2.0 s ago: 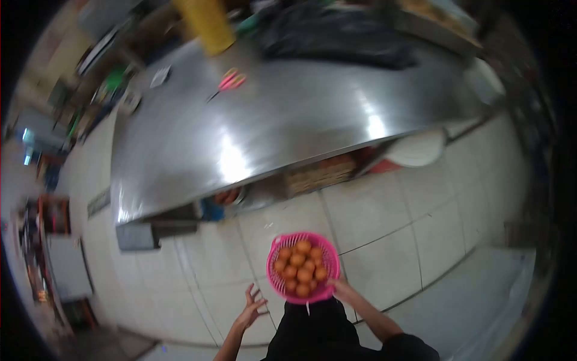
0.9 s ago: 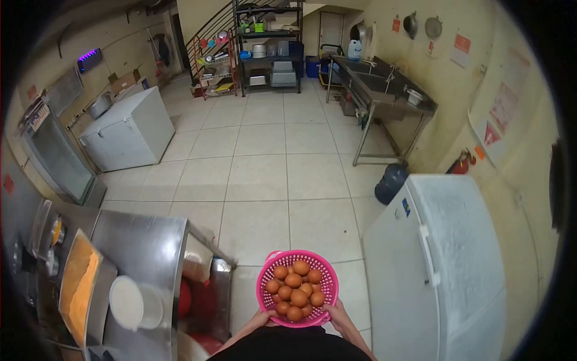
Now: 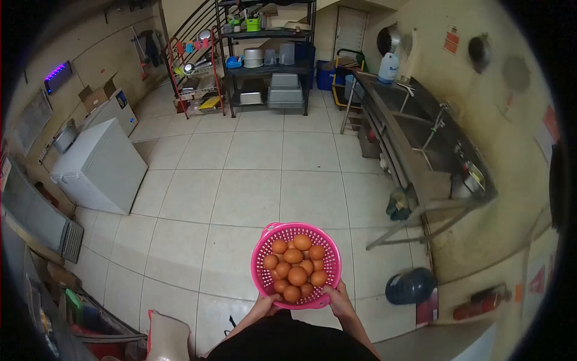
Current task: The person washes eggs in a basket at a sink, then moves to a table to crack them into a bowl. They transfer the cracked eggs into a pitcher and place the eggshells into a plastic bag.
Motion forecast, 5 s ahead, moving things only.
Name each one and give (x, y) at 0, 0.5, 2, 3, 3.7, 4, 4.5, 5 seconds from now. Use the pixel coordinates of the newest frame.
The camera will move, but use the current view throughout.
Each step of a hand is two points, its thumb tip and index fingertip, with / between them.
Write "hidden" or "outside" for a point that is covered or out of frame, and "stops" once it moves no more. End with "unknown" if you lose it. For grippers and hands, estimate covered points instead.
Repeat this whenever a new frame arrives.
pink plastic basket of eggs: (296, 265) (355, 141) (420, 95) (425, 100) stops
brown egg: (298, 275) (356, 146) (419, 95) (425, 101) stops
left hand: (282, 294)/(279, 280) (340, 147)/(339, 146) (412, 91)/(413, 93) (419, 95)/(420, 100) stops
right hand: (322, 288)/(323, 272) (368, 153)/(370, 153) (441, 94)/(445, 97) (440, 110)/(438, 110) (435, 106)/(433, 106) (435, 108)/(432, 108) (434, 107)/(431, 107) (434, 105)/(430, 104)

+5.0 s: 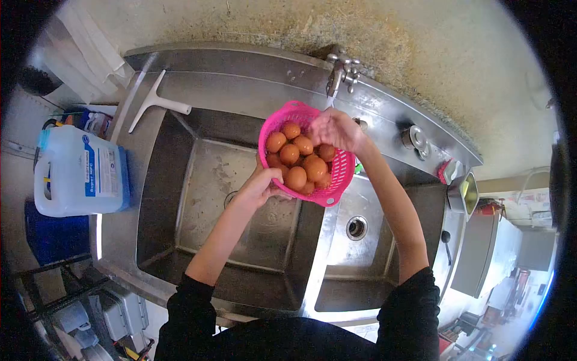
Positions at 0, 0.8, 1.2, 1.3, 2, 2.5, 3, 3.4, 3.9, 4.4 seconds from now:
pink plastic basket of eggs: (307, 153) (306, 155) (303, 157) (303, 157) (273, 190) (234, 231) (148, 250) (115, 241) (107, 262) hidden
brown egg: (316, 170) (313, 170) (311, 172) (310, 172) (275, 208) (239, 262) (154, 286) hidden hidden hidden
left hand: (282, 175)/(275, 155) (279, 174)/(279, 159) (277, 177)/(277, 161) (279, 178)/(278, 160) (244, 220)/(242, 203) (210, 286)/(208, 270) (136, 302)/(125, 287) (100, 281)/(91, 270) (117, 354)/(116, 344) outside
right hand: (328, 106)/(313, 114) (332, 98)/(315, 105) (321, 143)/(318, 152) (330, 102)/(321, 113) (328, 54)/(340, 52) (251, 234)/(248, 227) (163, 261)/(160, 255) (118, 257)/(114, 250) (80, 279)/(75, 265) (122, 358)/(121, 359)

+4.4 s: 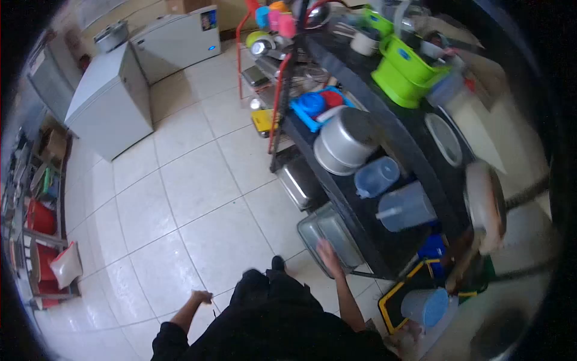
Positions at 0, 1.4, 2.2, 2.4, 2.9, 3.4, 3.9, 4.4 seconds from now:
large steel bowl: hidden hidden (263, 57) (245, 55) (193, 92) (208, 232) (343, 355) outside
small steel bowl: (262, 47) (262, 47) (254, 45) (252, 44) (206, 81) (207, 177) (303, 314) (359, 353)
left hand: (211, 301)/(211, 295) (209, 60)/(211, 63) (260, 43)/(264, 42) (254, 35)/(256, 37) (219, 83)/(213, 89) (228, 201)/(227, 203) (347, 329)/(342, 329) (395, 354)/(392, 350)
right hand: (319, 245)/(319, 237) (318, 58)/(320, 59) (273, 57)/(274, 57) (244, 58)/(244, 58) (176, 95)/(180, 90) (166, 218)/(171, 218) outside outside

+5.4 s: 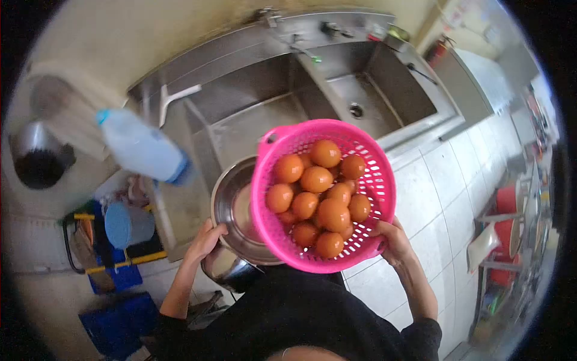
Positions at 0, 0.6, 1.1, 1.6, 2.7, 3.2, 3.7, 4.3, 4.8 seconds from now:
pink plastic basket of eggs: (323, 195) (382, 188) (380, 199) (385, 197) (405, 215) (424, 217) (429, 137) (421, 117) (421, 117)
large steel bowl: (238, 212) hidden hidden hidden hidden (397, 273) hidden hidden (443, 173)
small steel bowl: (230, 269) (309, 200) (310, 188) (313, 180) (312, 210) (343, 237) (364, 194) (359, 214) (363, 181)
brown egg: (334, 215) (384, 202) (377, 213) (381, 217) (408, 246) (434, 249) (454, 154) (447, 131) (447, 131)
left hand: (225, 226)/(226, 224) (354, 169)/(357, 163) (358, 165)/(365, 166) (363, 168)/(371, 164) (373, 215)/(391, 203) (387, 257)/(397, 241) (412, 150)/(405, 137) (398, 239)/(400, 234) (391, 269)/(382, 275)
right hand: (372, 226)/(366, 206) (416, 224)/(416, 207) (403, 238)/(405, 228) (411, 245)/(416, 235) (442, 261)/(439, 254) (460, 266)/(454, 259) (487, 138)/(477, 133) (476, 107)/(473, 78) (469, 63)/(460, 47)

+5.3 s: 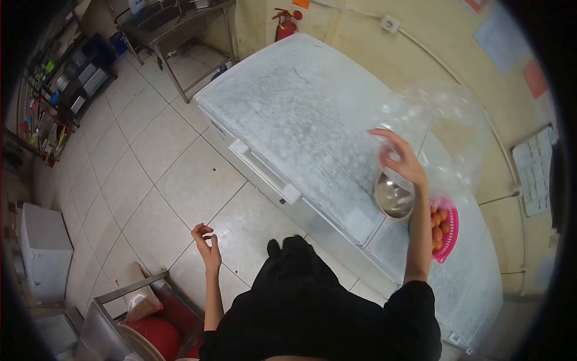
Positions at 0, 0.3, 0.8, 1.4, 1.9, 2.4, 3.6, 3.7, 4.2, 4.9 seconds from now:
clear plastic bag: (433, 140) (343, 106) hidden hidden hidden hidden hidden hidden (279, 148) (279, 148)
large clear plastic pitcher: hidden hidden hidden (69, 44) (69, 44) (69, 44) hidden hidden (38, 131) (102, 101)
left hand: (213, 232)/(203, 221) (176, 212)/(167, 203) (150, 202)/(151, 204) (87, 174)/(87, 173) (53, 141)/(55, 142) (49, 135)/(50, 136) (48, 97)/(48, 99) (45, 98)/(46, 100) (55, 103)/(59, 106) (99, 91)/(105, 91)
right hand: (386, 160)/(375, 131) (310, 128)/(303, 105) (149, 48)/(150, 41) (88, 116)/(100, 114) (62, 106)/(68, 106) (45, 89)/(47, 88) (55, 76)/(56, 75) (50, 88)/(51, 87) (42, 122)/(41, 126) (87, 104)/(88, 110)

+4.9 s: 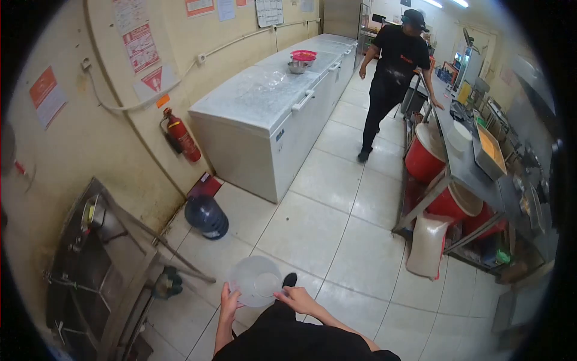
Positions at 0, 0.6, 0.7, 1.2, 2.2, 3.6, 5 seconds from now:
small steel bowl: (298, 67) (298, 67) (298, 67) (298, 67) (298, 67) (303, 57) (303, 44)
clear plastic bag: (268, 85) (268, 85) (268, 85) (268, 85) (283, 75) (290, 49) (290, 49)
large clear plastic pitcher: (255, 281) (347, 125) (343, 105) (293, 41) (279, 53) stops
left hand: (240, 288)/(236, 278) (322, 112)/(320, 108) (315, 101)/(313, 98) (276, 77)/(273, 75) (288, 78)/(281, 75) (289, 49)/(288, 48) (295, 47)/(300, 50)
right hand: (276, 294)/(285, 294) (357, 133)/(353, 138) (353, 113)/(349, 117) (302, 46)/(302, 51) (284, 72)/(280, 74) (313, 54)/(309, 54) (304, 45)/(301, 41)

